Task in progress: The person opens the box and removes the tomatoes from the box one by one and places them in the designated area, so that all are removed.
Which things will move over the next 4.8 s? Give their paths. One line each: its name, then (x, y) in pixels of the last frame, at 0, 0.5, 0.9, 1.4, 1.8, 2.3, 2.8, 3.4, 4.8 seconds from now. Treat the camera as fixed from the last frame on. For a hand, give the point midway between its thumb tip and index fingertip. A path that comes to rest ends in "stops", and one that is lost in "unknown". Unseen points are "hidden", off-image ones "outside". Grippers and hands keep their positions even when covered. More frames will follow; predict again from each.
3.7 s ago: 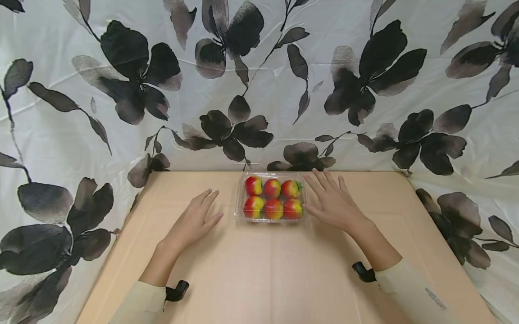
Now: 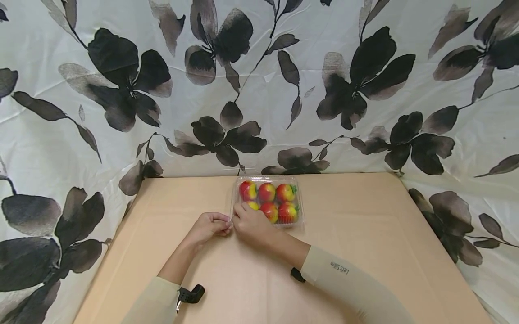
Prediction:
left hand: (228, 225) (228, 226) (226, 227) (226, 227) (226, 227) (227, 225) (219, 220) (224, 211) (284, 219)
right hand: (234, 220) (235, 221) (231, 223) (230, 224) (231, 222) (235, 220) (249, 219) (278, 217) (309, 215)

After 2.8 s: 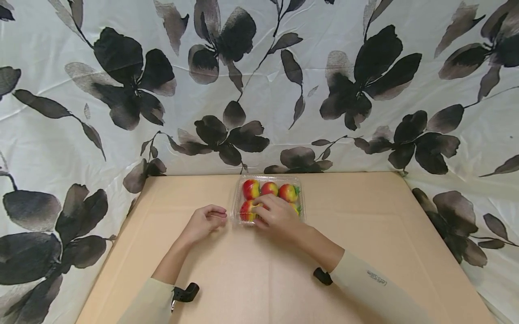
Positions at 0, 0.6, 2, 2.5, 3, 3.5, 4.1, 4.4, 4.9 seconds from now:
left hand: (222, 218) (227, 210) (286, 218) (297, 223) (301, 227) (298, 229) (298, 226) stops
right hand: (252, 217) (281, 216) (311, 214) (306, 223) (305, 229) stops

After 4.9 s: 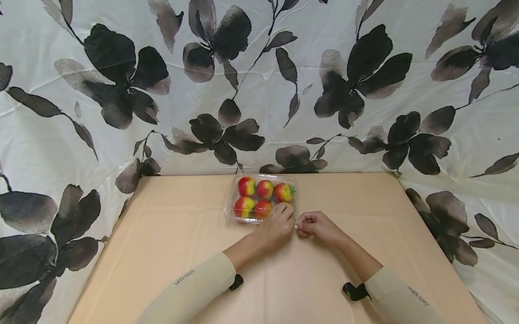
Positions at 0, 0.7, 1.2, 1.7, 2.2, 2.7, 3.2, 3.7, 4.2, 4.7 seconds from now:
left hand: (290, 221) (291, 221) (288, 224) (289, 215) (284, 194) (265, 172) (251, 164) (239, 170) (228, 185) (226, 195)
right hand: (298, 229) (297, 229) (297, 229) (298, 227) (303, 218) (303, 215) (308, 201) (305, 189) (297, 193) (288, 199)

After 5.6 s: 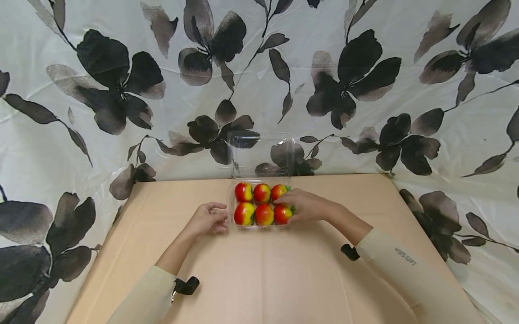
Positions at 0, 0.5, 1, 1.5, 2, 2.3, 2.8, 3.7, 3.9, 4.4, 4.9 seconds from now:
red and yellow tomato: (283, 213) (282, 214) (281, 214) (282, 214) (282, 213) (282, 213) (282, 212) (288, 207) (290, 206) (297, 204) (308, 196)
right hand: (279, 215) (279, 217) (275, 217) (276, 216) (276, 218) (276, 218) (276, 218) (281, 211) (284, 209) (290, 206) (303, 197)

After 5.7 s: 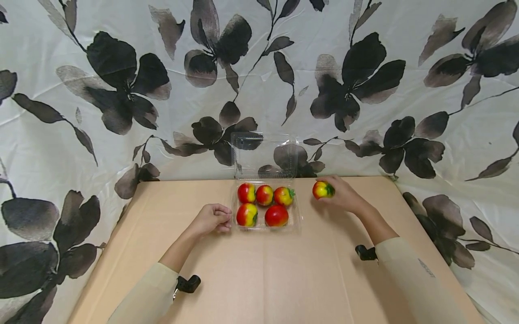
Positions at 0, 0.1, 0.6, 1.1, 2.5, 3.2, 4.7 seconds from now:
red and yellow tomato: (323, 190) (323, 188) (320, 184) (317, 183) stops
right hand: (318, 190) (318, 189) (317, 184) (315, 181) (313, 181) (313, 180) (321, 184)

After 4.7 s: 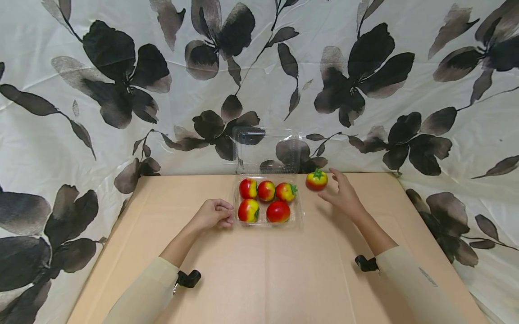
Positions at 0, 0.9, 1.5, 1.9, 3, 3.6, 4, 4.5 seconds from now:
right hand: (324, 181) (293, 199) (277, 214) (273, 218) (270, 220) (271, 217) (272, 214) (276, 208)

